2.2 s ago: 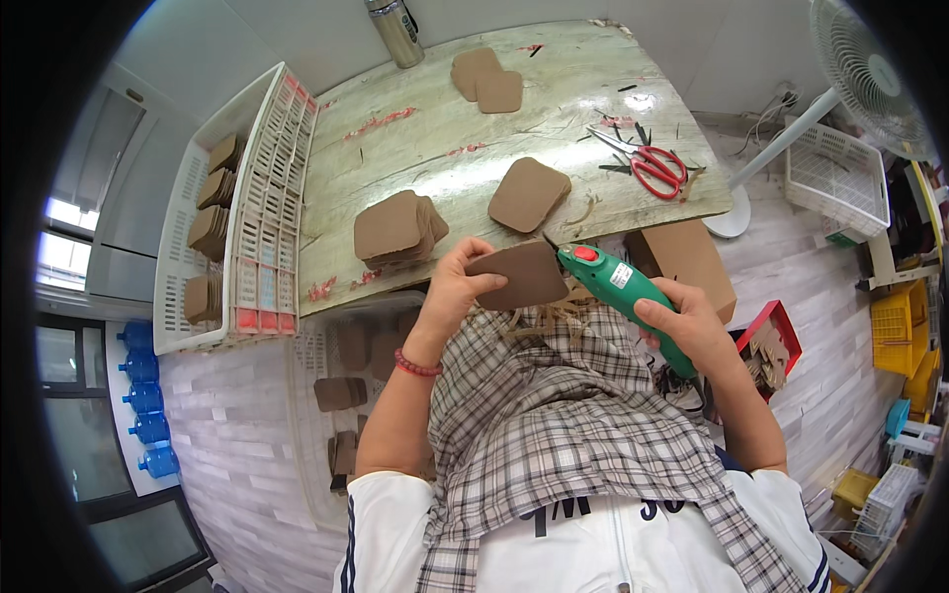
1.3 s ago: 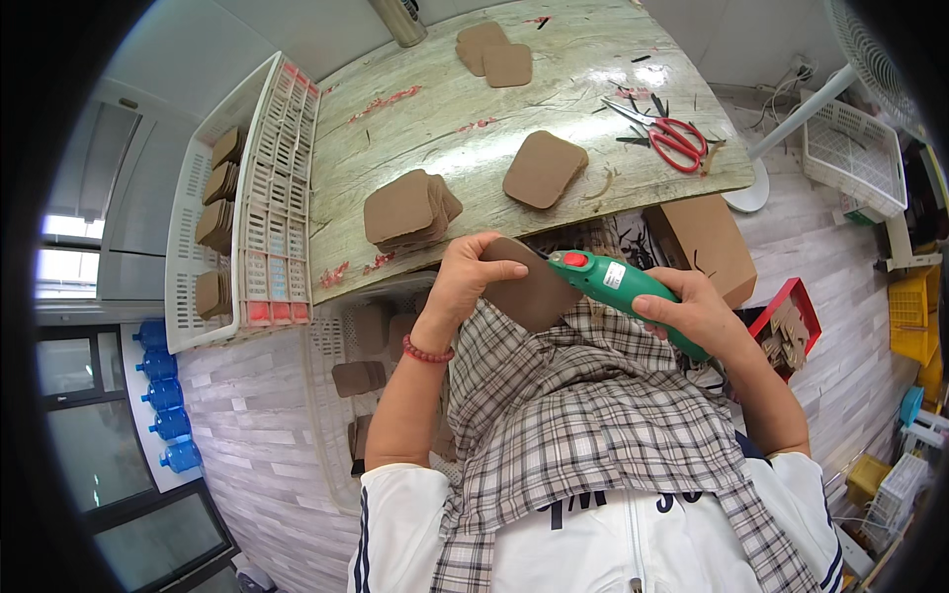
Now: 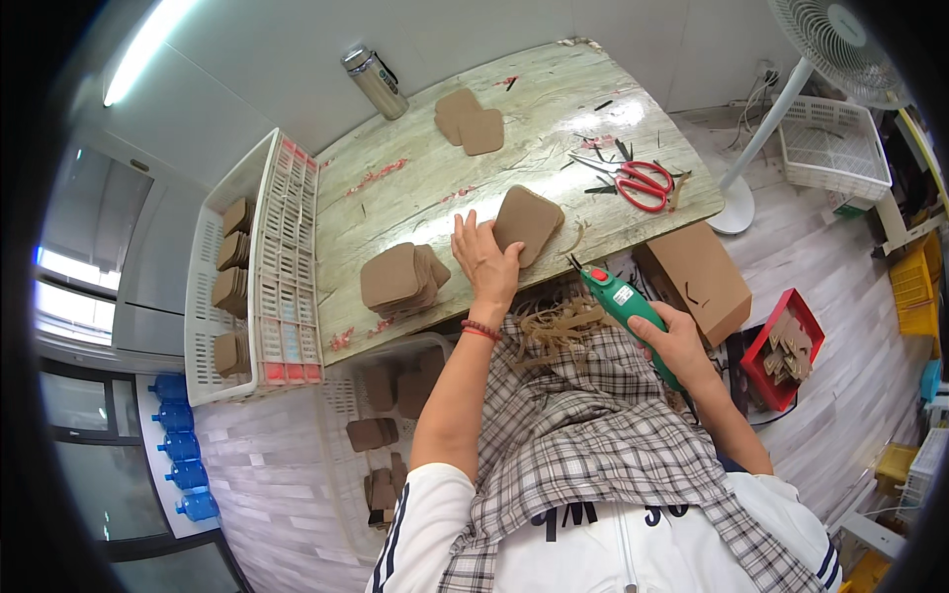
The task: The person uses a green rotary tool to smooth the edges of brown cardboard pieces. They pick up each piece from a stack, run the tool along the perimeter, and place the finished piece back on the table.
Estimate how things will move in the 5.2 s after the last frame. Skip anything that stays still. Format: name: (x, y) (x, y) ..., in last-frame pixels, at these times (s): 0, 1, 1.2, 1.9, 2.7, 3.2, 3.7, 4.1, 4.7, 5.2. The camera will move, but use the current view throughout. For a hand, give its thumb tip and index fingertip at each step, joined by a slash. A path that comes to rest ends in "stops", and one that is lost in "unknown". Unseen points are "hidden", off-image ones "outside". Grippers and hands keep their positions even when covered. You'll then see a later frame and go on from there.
green electric cutting tool: (626, 308) (607, 289) (609, 276) (630, 299) (611, 315) (605, 328) (594, 331) (610, 319) (610, 323) (601, 328)
brown rounded cardboard piece: (525, 224) (497, 227) (515, 232) (510, 272) (511, 312) (486, 327) (507, 337) (492, 319) (487, 320) (496, 320)
left hand: (519, 243)/(493, 222) (517, 244)/(501, 222) (534, 252)/(521, 228) (503, 288)/(499, 255) (501, 319)/(500, 302) (477, 310)/(472, 299) (507, 322)/(500, 305) (485, 313)/(476, 295) (473, 305)/(471, 295) (485, 304)/(485, 295)
right hand: (633, 322)/(632, 322) (611, 307)/(608, 297) (613, 293)/(610, 286) (643, 318)/(638, 301) (623, 328)/(620, 325) (619, 340)/(617, 336) (603, 349)/(603, 333) (618, 335)/(618, 320) (621, 341)/(620, 322) (611, 349)/(613, 327)

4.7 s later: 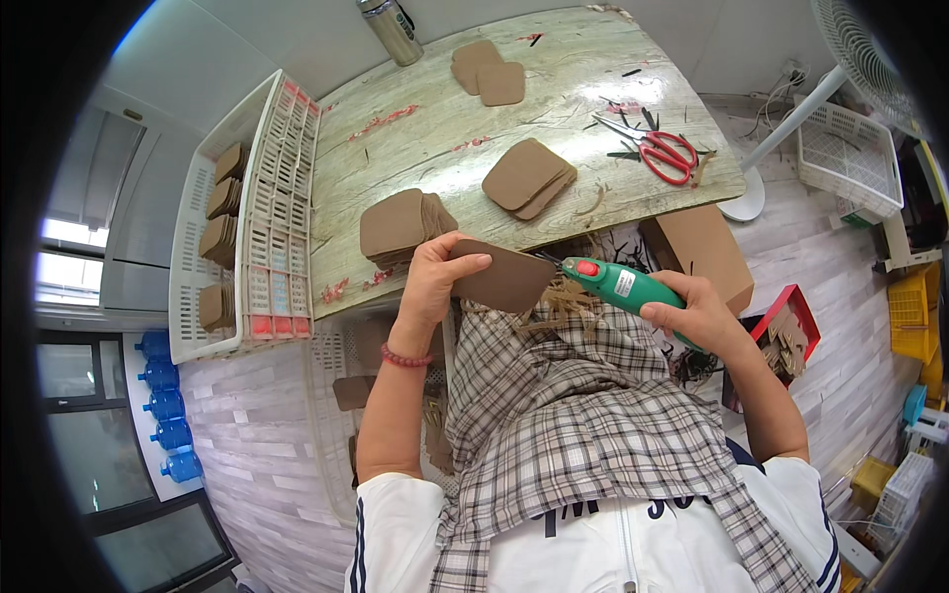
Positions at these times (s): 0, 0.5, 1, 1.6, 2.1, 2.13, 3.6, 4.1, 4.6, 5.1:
green electric cutting tool: (630, 292) (621, 296) (609, 294) (617, 249) (608, 262) (608, 262) (651, 259) (651, 263) (639, 255) (639, 256)
brown rounded cardboard piece: (503, 276) (511, 277) (526, 293) (464, 203) (491, 205) (492, 205) (393, 219) stops
brown rounded cardboard piece: (525, 173) (525, 173) (525, 173) (525, 173) (525, 173) (525, 173) (525, 173) (537, 168) (523, 153) (539, 159)
left hand: (485, 258)/(484, 248) (498, 259)/(498, 250) (517, 276)/(519, 265) (466, 215)/(457, 202) (510, 218)/(491, 198) (512, 218)/(492, 197) (369, 217)/(371, 189) (516, 192)/(489, 179) (518, 180)/(506, 164) (541, 183)/(527, 162)
right hand: (642, 312)/(639, 292) (632, 319)/(632, 296) (620, 316)/(619, 296) (624, 264)/(621, 260) (614, 281)/(612, 272) (614, 281)/(612, 271) (657, 278)/(654, 274) (655, 280)/(653, 275) (644, 274)/(640, 260) (645, 276)/(640, 256)

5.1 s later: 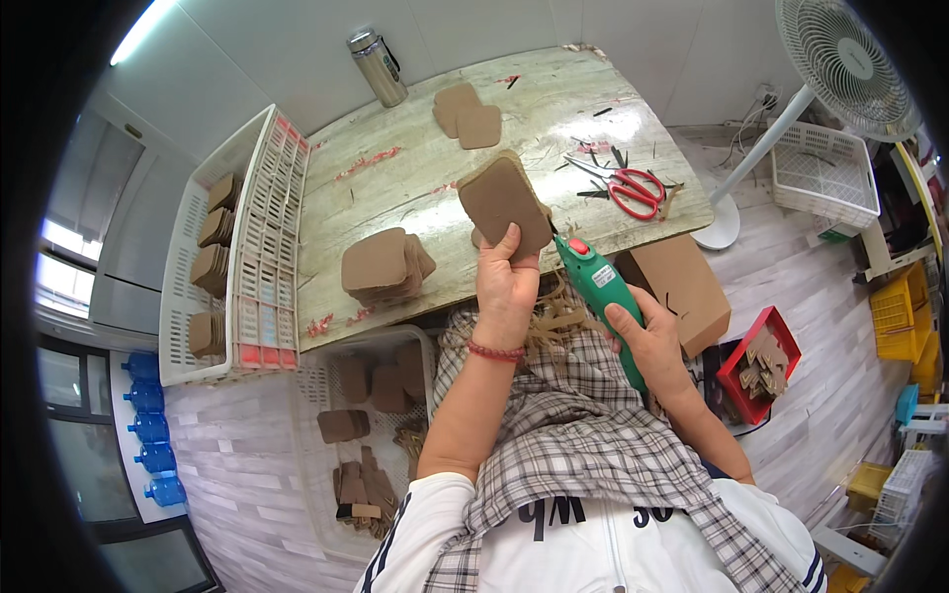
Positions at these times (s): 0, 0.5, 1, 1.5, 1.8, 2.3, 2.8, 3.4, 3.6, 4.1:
green electric cutting tool: (603, 291) (618, 274) (629, 307) (608, 314) (613, 323) (607, 338) (597, 344) (594, 321) (610, 317) (619, 311)
brown rounded cardboard piece: (504, 205) (542, 242) (522, 266) (533, 308) (512, 312) (491, 320) (515, 341) (363, 261) (373, 261) (373, 261)
left hand: (512, 225)/(499, 205) (547, 260)/(535, 237) (509, 282)/(507, 254) (519, 320)/(524, 294) (497, 315)/(500, 295) (480, 306)/(475, 296) (509, 330)/(507, 316) (346, 255)/(333, 238) (451, 236)/(427, 209) (502, 238)/(481, 219)
right hand: (608, 308)/(605, 290) (622, 289)/(620, 265) (638, 323)/(632, 297) (619, 333)/(614, 307) (624, 336)/(617, 315) (623, 350)/(611, 333) (608, 357)/(597, 335) (607, 332)/(598, 312) (620, 332)/(615, 314) (626, 327)/(623, 308)

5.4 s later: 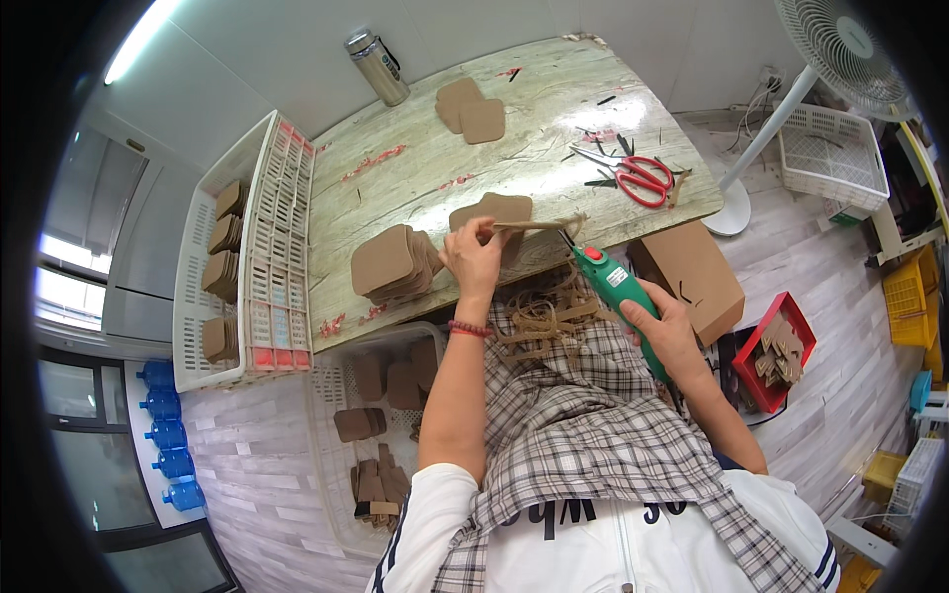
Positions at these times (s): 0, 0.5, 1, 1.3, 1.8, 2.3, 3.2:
green electric cutting tool: (618, 291) (638, 284) (652, 279) (627, 282) (624, 276) (629, 286) (649, 289)
brown rounded cardboard piece: (531, 224) (561, 241) (528, 199) (507, 202) (531, 214) (539, 218) (549, 248)
left hand: (500, 238)/(485, 213) (550, 269)/(555, 227) (526, 218)/(523, 203) (513, 217)/(495, 201) (539, 231)/(523, 207) (548, 236)/(534, 213) (541, 263)/(540, 239)
right hand: (625, 306)/(622, 286) (643, 301)/(641, 282) (656, 295)/(654, 275) (633, 300)/(631, 278) (628, 293)/(626, 269) (635, 301)/(633, 277) (659, 306)/(654, 280)

